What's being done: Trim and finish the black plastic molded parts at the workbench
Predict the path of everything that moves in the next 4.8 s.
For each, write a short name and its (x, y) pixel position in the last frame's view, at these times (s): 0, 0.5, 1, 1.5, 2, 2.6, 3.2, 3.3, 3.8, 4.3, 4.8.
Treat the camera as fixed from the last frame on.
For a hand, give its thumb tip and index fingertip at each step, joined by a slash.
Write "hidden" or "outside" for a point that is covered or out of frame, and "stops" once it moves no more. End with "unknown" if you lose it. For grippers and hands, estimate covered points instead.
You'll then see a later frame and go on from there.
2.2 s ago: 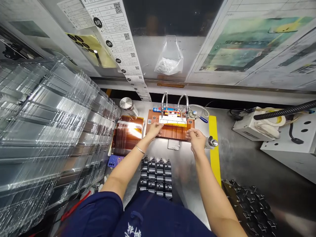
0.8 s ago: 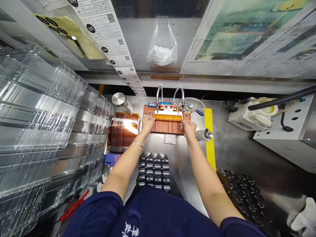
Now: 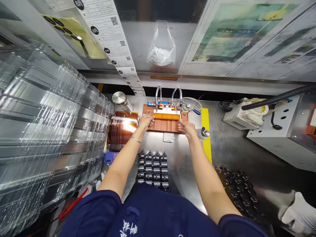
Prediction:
black plastic molded part: (164, 170) (165, 166) (164, 129) (168, 118) (167, 120) (147, 152) (136, 161) (137, 161) (153, 161) (151, 160) (124, 190)
folded white wiping cloth: (168, 138) (168, 138) (168, 138) (168, 138) (168, 138) (168, 138) (206, 133) (210, 133) (204, 135) (156, 177) (172, 138)
blue valve lever: (197, 112) (197, 112) (197, 112) (198, 109) (198, 105) stops
left hand: (155, 116)/(153, 118) (142, 131)/(143, 131) (160, 131)/(161, 128) (158, 123)/(162, 120) (156, 124)/(153, 120) (142, 166)/(139, 160) (123, 174)/(126, 171) (124, 174)/(127, 170) (140, 179)/(141, 173) (138, 193)/(137, 180) outside/(100, 222)
right hand: (180, 119)/(182, 123) (164, 173)/(165, 170) (168, 133)/(164, 127) (199, 111)/(198, 110) unknown

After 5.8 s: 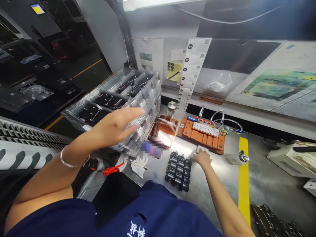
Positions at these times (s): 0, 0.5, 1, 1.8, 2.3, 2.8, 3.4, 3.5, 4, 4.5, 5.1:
amber film strip: hidden hidden hidden (167, 146) (194, 146) (231, 170) (214, 162) (215, 165) (216, 154) (207, 134) (208, 131)
left hand: (133, 119)/(138, 110) (153, 144)/(154, 144) (160, 139)/(160, 137) (165, 149)/(170, 151) (159, 137)/(160, 136) (156, 135)/(159, 130) (236, 137)/(238, 139) (243, 134)/(246, 135) (240, 146)/(236, 148) (200, 129)/(195, 131) (199, 127)/(193, 126)
right hand: (194, 152)/(199, 147) (158, 141)/(158, 138) (160, 145)/(161, 140) (168, 149)/(166, 151) (207, 150)/(209, 152) (234, 176)/(233, 177) (222, 170)/(216, 170) (224, 173)/(219, 175) (230, 152)/(225, 153) (219, 138)/(220, 139) (216, 135)/(221, 138)

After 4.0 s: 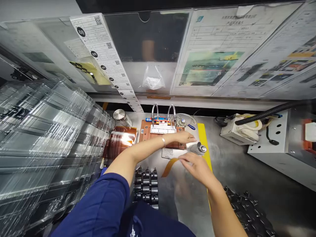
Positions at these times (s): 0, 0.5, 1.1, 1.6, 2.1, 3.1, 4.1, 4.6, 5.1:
amber film strip: (169, 166) (162, 138) (163, 131) stops
left hand: (193, 140)/(190, 143) (155, 134)/(150, 137) (155, 130)/(148, 132) (155, 130)/(148, 132) (153, 131)/(148, 133) stops
right hand: (181, 158)/(177, 160) (174, 138)/(176, 139) (173, 134)/(177, 136) stops

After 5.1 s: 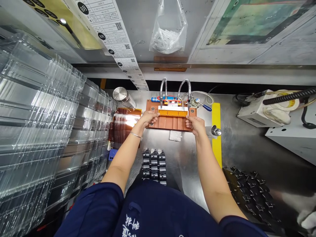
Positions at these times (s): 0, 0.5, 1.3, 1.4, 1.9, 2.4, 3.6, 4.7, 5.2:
black plastic molded part: (162, 167) (162, 167) (162, 167) (162, 167) (162, 167) (162, 167) (175, 113) (171, 124) (169, 156)
blue valve lever: (207, 107) (207, 107) (207, 107) (207, 107) (207, 107) (207, 107) (207, 106) (208, 100) (208, 100)
left hand: (161, 113)/(157, 116) (160, 114)/(155, 117) (160, 113)/(157, 115) (159, 113)/(156, 115) (161, 113)/(157, 115) (150, 125)/(148, 128) (167, 120)/(169, 116) (162, 128)/(157, 121) (149, 193)/(158, 193)
right hand: (184, 115)/(189, 118) (185, 117)/(188, 119) (186, 116)/(189, 118) (185, 116)/(189, 118) (185, 116)/(189, 118) (169, 154)/(174, 148) (207, 109)/(208, 106) (182, 132)/(188, 121) (165, 190)/(161, 182)

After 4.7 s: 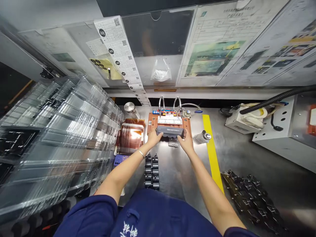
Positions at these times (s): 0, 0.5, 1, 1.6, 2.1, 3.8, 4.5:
black plastic molded part: (170, 132) (168, 155) outside outside hidden hidden hidden
left hand: (161, 133)/(158, 128) (151, 180)/(159, 177) (9, 144)/outside (21, 129)/(18, 121) (0, 200)/(6, 188) (114, 159)/(116, 159) (115, 196)/(115, 198)
right hand: (178, 136)/(182, 127) (165, 180)/(161, 174) (165, 188)/(165, 177) (148, 172)/(146, 168) (125, 147)/(126, 140) (127, 144)/(128, 136) (111, 182)/(113, 183)

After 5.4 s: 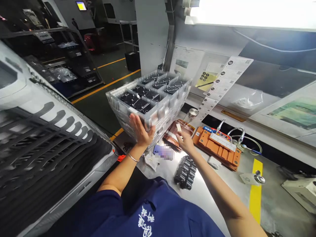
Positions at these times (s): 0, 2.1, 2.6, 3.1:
clear plastic tray of black parts: (150, 94) (148, 112) (110, 163) outside
small white label strip: (179, 129) (148, 182) hidden hidden
left hand: (155, 127)/(137, 115) (81, 174)/(83, 160) outside unknown
right hand: (177, 135)/(175, 133) (143, 97)/(148, 87) unknown

